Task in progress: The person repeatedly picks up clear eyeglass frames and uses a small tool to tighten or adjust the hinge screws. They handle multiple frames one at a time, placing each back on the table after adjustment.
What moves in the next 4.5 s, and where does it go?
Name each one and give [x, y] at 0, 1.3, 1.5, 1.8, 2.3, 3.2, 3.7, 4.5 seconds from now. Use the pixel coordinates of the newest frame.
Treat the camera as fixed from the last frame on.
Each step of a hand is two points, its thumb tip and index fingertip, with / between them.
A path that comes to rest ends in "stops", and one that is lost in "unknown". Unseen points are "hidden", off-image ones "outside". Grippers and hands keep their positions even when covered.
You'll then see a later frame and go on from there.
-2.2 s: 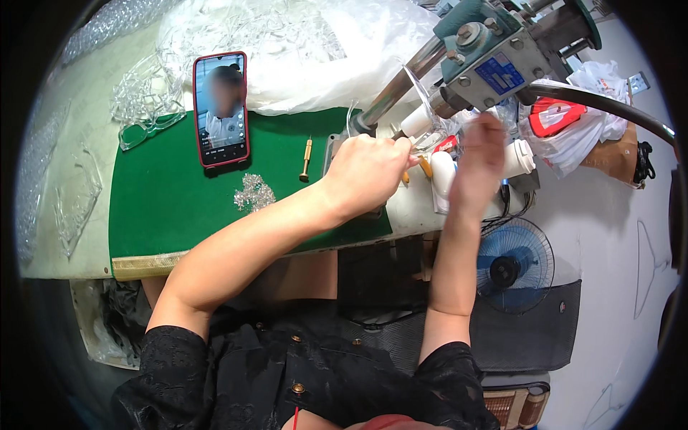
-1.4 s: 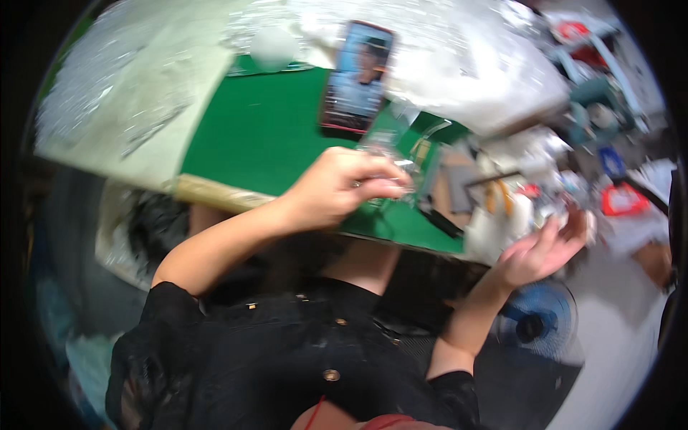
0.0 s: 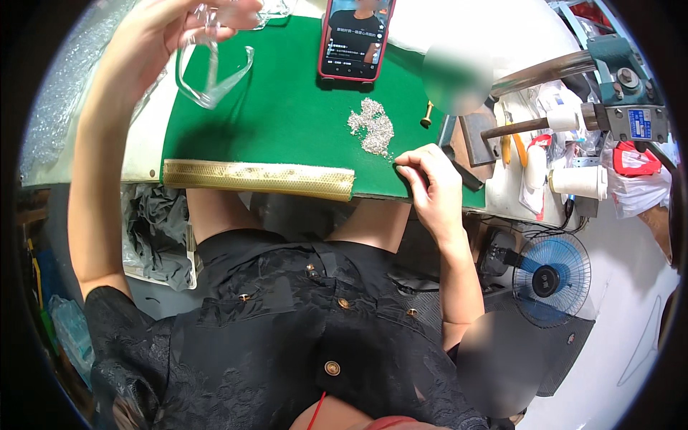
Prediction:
clear eyeglass frame: [210, 59] [264, 166] [267, 171] [301, 181] [360, 176] [352, 176] [414, 206] [416, 205]
left hand: outside [296, 191]/[286, 104] [294, 216]/[290, 105] [325, 224]/[323, 124] [384, 207]/[386, 97] [373, 205]/[371, 96] [416, 229]/[437, 152] [423, 236]/[442, 155]
right hand: [403, 168]/[404, 162] [398, 162]/[399, 158] [396, 160]/[400, 158] [392, 164]/[400, 162] [399, 166]/[408, 166] [402, 165]/[408, 168] [426, 198]/[447, 188] [434, 203]/[447, 187]

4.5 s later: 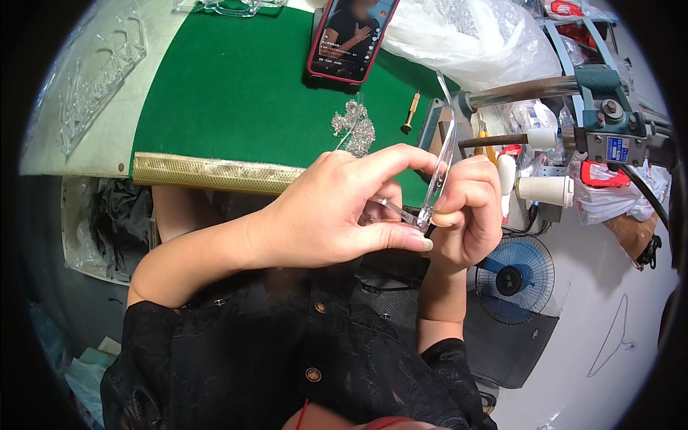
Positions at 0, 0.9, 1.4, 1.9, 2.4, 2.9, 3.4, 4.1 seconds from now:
clear eyeglass frame: [403, 213] [406, 213] [405, 212] [440, 176] [518, 145] [524, 135] [521, 142] [122, 147]
left hand: [412, 243]/[433, 167] [412, 241]/[436, 168] [413, 241]/[439, 168] [440, 194]/[464, 134] [497, 160]/[503, 156] [505, 152]/[508, 149] [494, 145]/[504, 137] unknown
right hand: [429, 214]/[438, 198] [431, 211]/[441, 199] [426, 216]/[441, 204] [458, 198]/[466, 156] [537, 157]/[532, 154] [641, 220]/[646, 193] [649, 219]/[655, 211] [384, 186]/[386, 171]

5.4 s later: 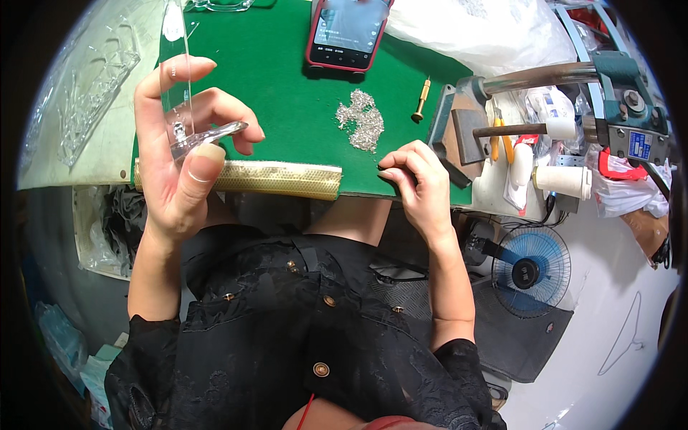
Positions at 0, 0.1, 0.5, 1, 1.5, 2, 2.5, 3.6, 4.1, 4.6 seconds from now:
clear eyeglass frame: [199, 138] [196, 140] [205, 140] [383, 203] [418, 217] [416, 215] [418, 214] [522, 160] [541, 140] [536, 143]
press lever with red knob: [662, 188] [662, 188] [662, 188] [662, 188] [662, 188] [662, 188] [662, 188] [662, 188] [662, 188] [641, 245]
left hand: [205, 160]/[203, 50] [203, 165]/[202, 50] [186, 169]/[205, 46] [407, 257]/[400, 123] [436, 253]/[441, 151] [439, 252]/[439, 150] [439, 254]/[439, 153] [497, 166]/[485, 150] [529, 152]/[515, 141] [535, 155]/[522, 144]
right hand: [384, 170]/[390, 164] [382, 171]/[388, 165] [381, 168]/[390, 166] [444, 170]/[446, 173] [434, 209]/[453, 192] [437, 205]/[453, 189] [434, 199]/[454, 190] [550, 158]/[541, 145] [564, 139]/[561, 137] [641, 260]/[649, 246]

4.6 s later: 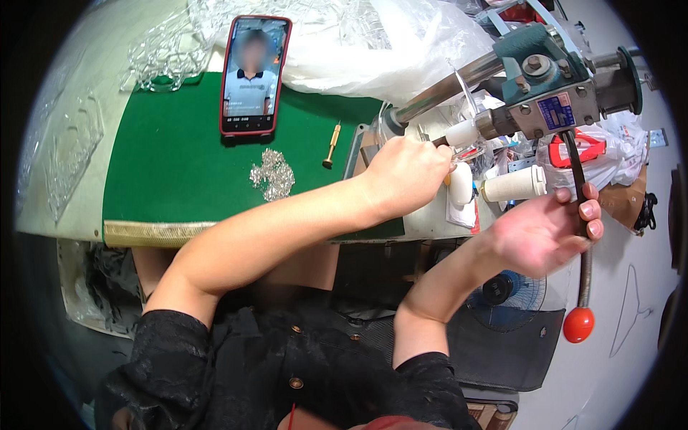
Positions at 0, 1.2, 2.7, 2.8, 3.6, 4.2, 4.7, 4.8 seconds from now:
clear eyeglass frame: hidden hidden [172, 224] [172, 225] [173, 227] [195, 239] [298, 253] [299, 253]
press lever with red knob: [585, 220] [592, 136] stops
left hand: [454, 168]/[439, 161] [103, 143]/[106, 156] [199, 242]/[189, 166] [199, 243]/[189, 167] [200, 254]/[190, 168] [228, 278]/[220, 180] [317, 279]/[330, 192] [317, 278]/[330, 192]
right hand: [604, 237]/[612, 217] [384, 205]/[388, 199] [322, 217]/[320, 209] [321, 220]/[319, 211] [307, 213]/[315, 211] [324, 204]/[326, 207] [307, 250]/[329, 233] [306, 251]/[328, 232]

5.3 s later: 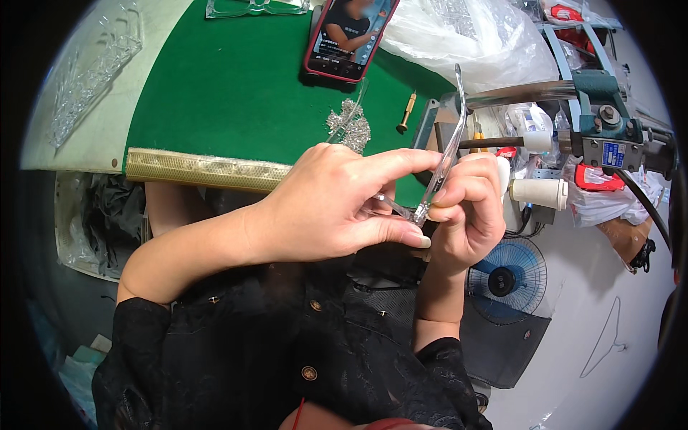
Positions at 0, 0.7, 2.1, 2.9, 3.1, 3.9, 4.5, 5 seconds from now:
clear eyeglass frame: [400, 210] [404, 206] [377, 183] [401, 214] [399, 214] [432, 194] [504, 146] [517, 142]
left hand: [405, 236]/[440, 156] [409, 232]/[445, 150] [386, 221]/[411, 123] [403, 222]/[436, 145] [402, 221]/[437, 147] [431, 202]/[461, 129] [489, 164]/[494, 160] [505, 156]/[506, 153]
right hand: [421, 204]/[437, 195] [425, 205]/[435, 204] [383, 170]/[391, 171] [422, 207]/[439, 203] [421, 207]/[438, 202] [466, 189]/[459, 180] [522, 161]/[524, 146] [615, 204]/[619, 188]

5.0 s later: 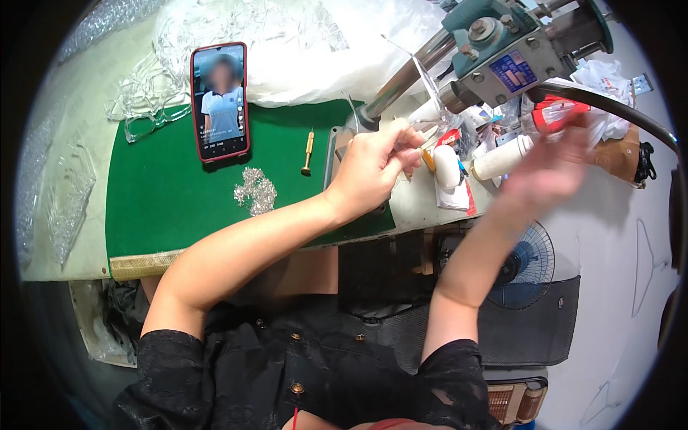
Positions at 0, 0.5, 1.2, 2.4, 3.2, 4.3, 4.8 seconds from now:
clear eyeglass frame: [425, 129] [418, 131] [109, 259] [158, 241] [162, 247] [246, 264] [290, 273]
press lever with red knob: [613, 105] [605, 111] [560, 98] stops
left hand: [416, 151]/[418, 147] [401, 160]/[409, 146] [73, 233]/[95, 203] [148, 252]/[164, 181] [148, 261]/[168, 184] [272, 289]/[251, 197] [315, 294]/[296, 198]
right hand: [571, 133]/[570, 111] [618, 142]/[617, 117] [303, 242]/[295, 219] [302, 218]/[302, 213] [300, 216]/[303, 213] [306, 199]/[309, 205] [290, 254]/[307, 242]

